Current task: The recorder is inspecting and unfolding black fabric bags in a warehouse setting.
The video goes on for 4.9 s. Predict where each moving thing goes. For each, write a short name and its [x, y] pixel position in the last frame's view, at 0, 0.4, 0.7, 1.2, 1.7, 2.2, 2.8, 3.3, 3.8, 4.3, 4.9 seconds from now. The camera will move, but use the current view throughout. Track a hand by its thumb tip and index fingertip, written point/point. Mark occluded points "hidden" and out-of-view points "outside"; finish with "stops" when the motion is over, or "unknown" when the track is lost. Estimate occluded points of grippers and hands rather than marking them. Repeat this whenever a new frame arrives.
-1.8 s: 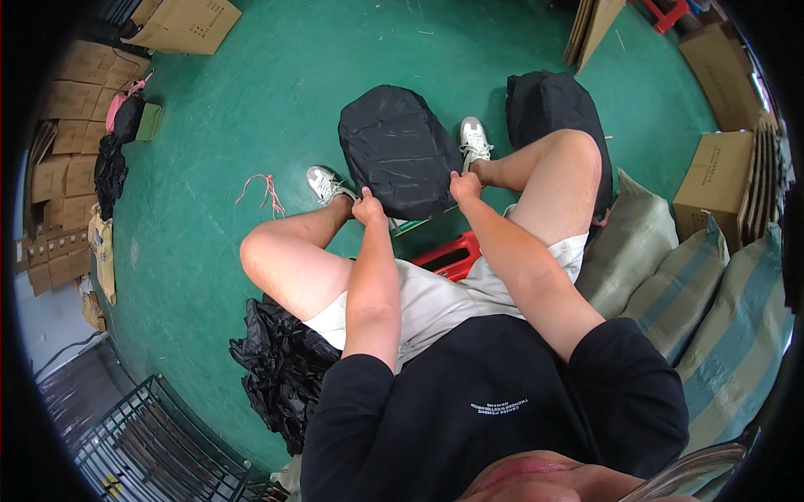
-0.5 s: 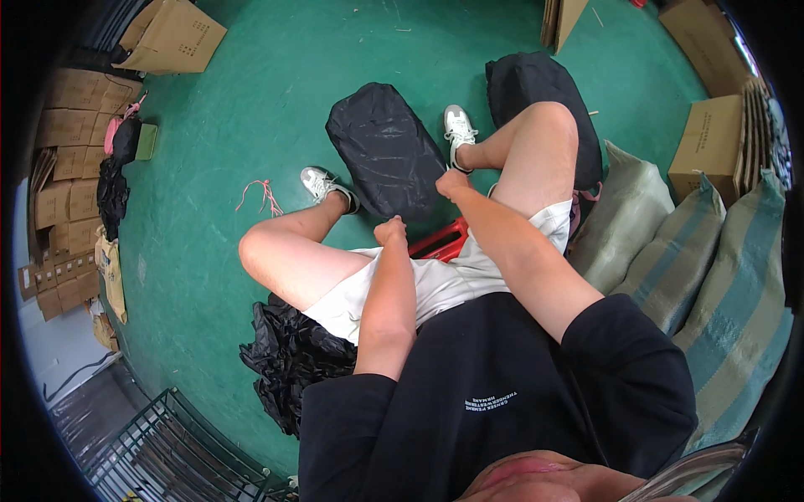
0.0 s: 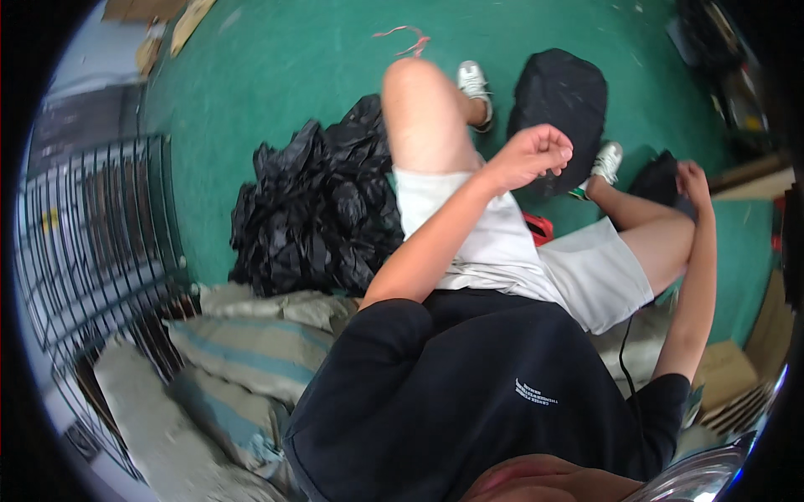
black fabric bag: hidden [360, 138] [360, 138] [360, 138] [360, 138] [368, 135] [390, 19] [635, 75] [644, 82] [657, 73] [644, 62]
left hand: [569, 152]/[569, 150] [361, 189]/[363, 196] [394, 233]/[388, 244] [370, 230]/[373, 237] [384, 199]/[369, 199] [380, 168]/[374, 168] [351, 5]/outside [606, 26]/[623, 37] [631, 16]/[637, 30] [643, 81]/[647, 47] outside
right hand: [679, 162]/[680, 174] [687, 202]/[678, 213] [693, 209]/[683, 222] [698, 207]/[687, 219] [697, 210]/[686, 221] [699, 218]/[688, 228] [667, 139]/[664, 142] [616, 66]/[645, 33] [661, 54]/[669, 63] [663, 63]/[662, 70] [664, 55]/[656, 58]

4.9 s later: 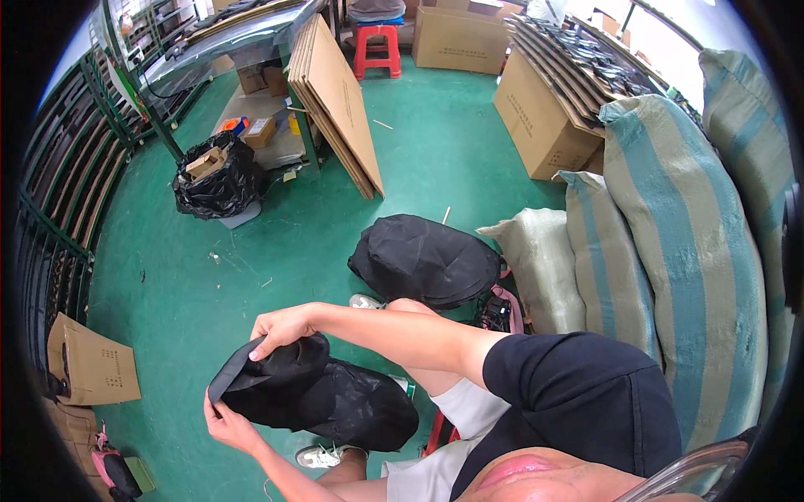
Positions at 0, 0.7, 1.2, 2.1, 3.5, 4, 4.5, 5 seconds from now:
black fabric bag: [273, 376] [295, 400] [280, 360] [273, 367] [237, 377] [257, 377] [243, 361] [262, 366]
left hand: [213, 398]/[209, 391] [219, 419]/[237, 403] [219, 397]/[233, 383] [243, 397]/[233, 378] [193, 436]/[188, 408] [204, 418]/[207, 390] [226, 411]/[212, 385] [245, 390]/[244, 382]
right hand: [257, 361]/[263, 365] [258, 340]/[269, 359] [280, 322]/[256, 323] [257, 311]/[241, 310] [265, 285]/[248, 308] [246, 319]/[239, 333] [240, 314]/[233, 325] [243, 321]/[241, 328]

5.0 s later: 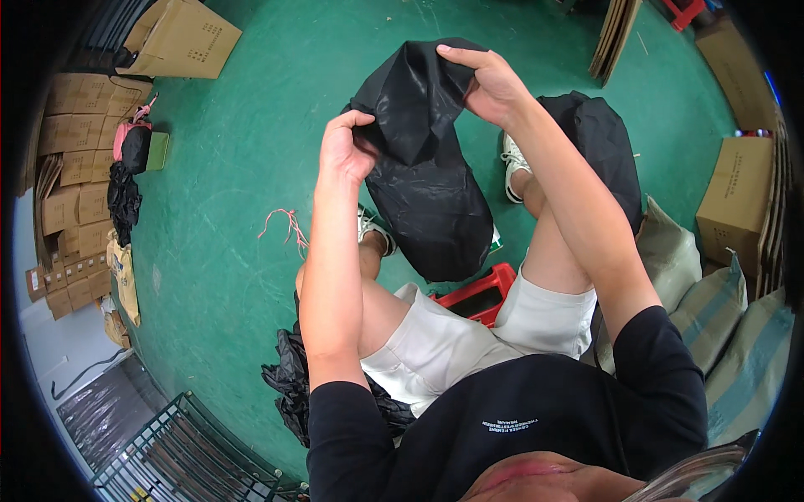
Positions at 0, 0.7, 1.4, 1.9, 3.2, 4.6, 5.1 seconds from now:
black fabric bag: [411, 103] [390, 130] [419, 193] [431, 194] [423, 196] [436, 207] [435, 207]
left hand: [365, 111]/[371, 103] [325, 132]/[341, 131] [388, 219]/[391, 225] [404, 230]/[413, 238] [391, 230]/[396, 236] [444, 261]/[444, 267] [439, 251]/[427, 261]
right hand: [448, 46]/[436, 50] [440, 84]/[435, 88] [470, 170]/[474, 178] [482, 196]/[487, 197] [483, 215]/[483, 218] [477, 249]/[482, 256] [479, 255]/[481, 262]

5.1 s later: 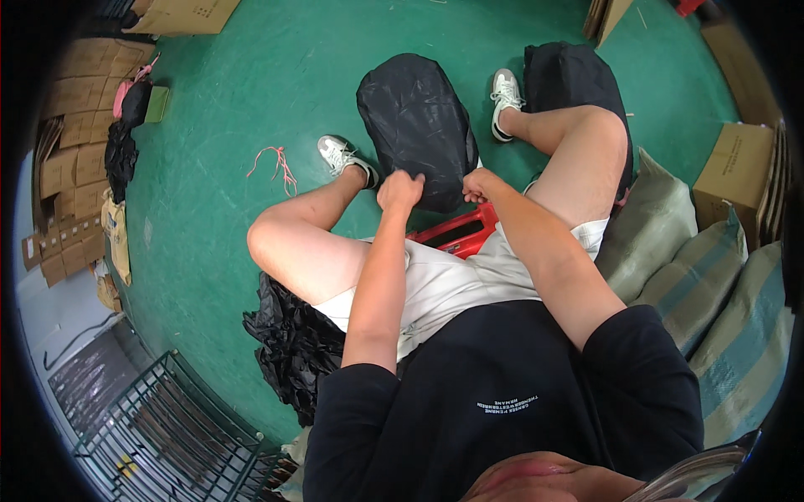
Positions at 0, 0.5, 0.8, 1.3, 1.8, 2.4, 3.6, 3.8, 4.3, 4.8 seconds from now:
black fabric bag: [285, 274] [285, 274] [285, 274] [285, 274] [285, 274] [285, 274] [269, 264] [228, 276] outside [308, 2]
left hand: [421, 179]/[409, 190] [435, 78]/[406, 60] [452, 102]/[444, 71] [444, 170]/[407, 155] [263, 289]/[262, 277] [372, 298]/[370, 319] [290, 267]/[281, 266] [245, 252]/[233, 252] [351, 20]/outside outside
right hand: [464, 192]/[465, 198] [459, 202]/[459, 207] [458, 205]/[457, 208] [472, 180]/[483, 180] [556, 86]/[571, 91] [580, 78]/[585, 97] [566, 86]/[582, 89] [524, 73]/[533, 71] [358, 63]/[358, 0] [378, 15]/outside

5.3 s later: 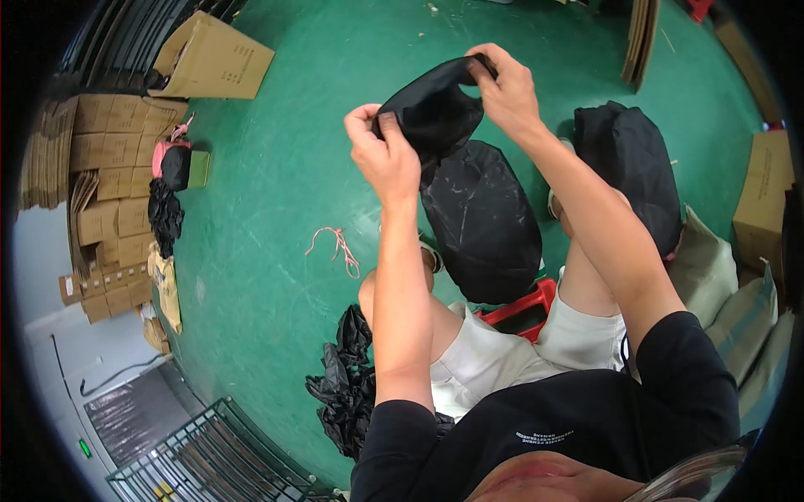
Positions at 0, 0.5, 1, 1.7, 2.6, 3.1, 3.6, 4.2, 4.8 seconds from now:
black fabric bag: [433, 113] [464, 126] [429, 132] [469, 80] [450, 91] [460, 86] [461, 82] [483, 87] [463, 123]
left hand: [386, 109]/[384, 110] [435, 146]/[429, 139] [363, 126]/[355, 124] [567, 160]/[577, 125] [429, 355]/[452, 352] [366, 378]/[370, 405] [330, 357]/[313, 383] [218, 400]/[197, 422] [410, 104]/[389, 114]
right hand: [471, 63]/[471, 59] [492, 43]/[477, 55] [509, 151]/[460, 146] [457, 105]/[455, 103] [446, 117]/[449, 111] [453, 115]/[455, 109] [452, 111]/[455, 102] [479, 110]/[475, 99] [492, 122]/[464, 110]

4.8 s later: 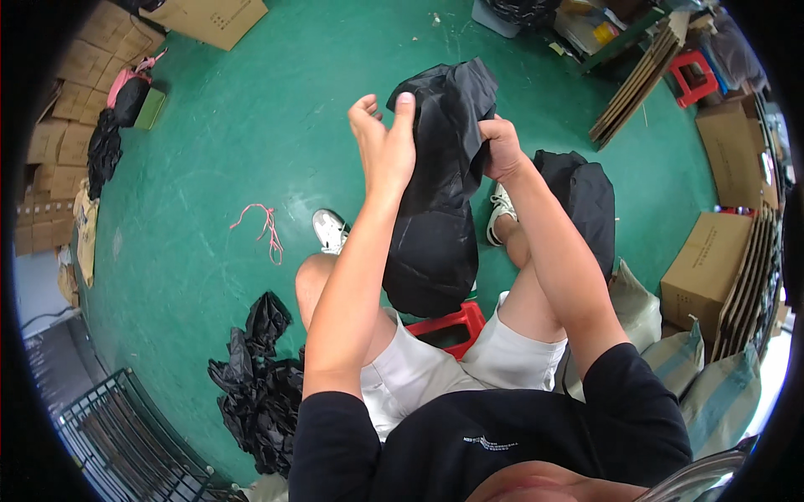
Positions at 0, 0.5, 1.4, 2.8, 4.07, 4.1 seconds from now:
black fabric bag: [441, 132] [440, 118] [419, 112] [442, 119] [400, 89] [403, 87]
left hand: [403, 96]/[373, 101] [365, 92]/[378, 102] [382, 96]/[369, 99] [389, 112]/[387, 105] [331, 90]/[336, 107] [332, 90]/[338, 106]
right hand: [475, 138]/[452, 119] [476, 101]/[444, 96] [481, 100]/[456, 98] [509, 93]/[516, 95] [480, 113]/[493, 117] [486, 110]/[499, 114]

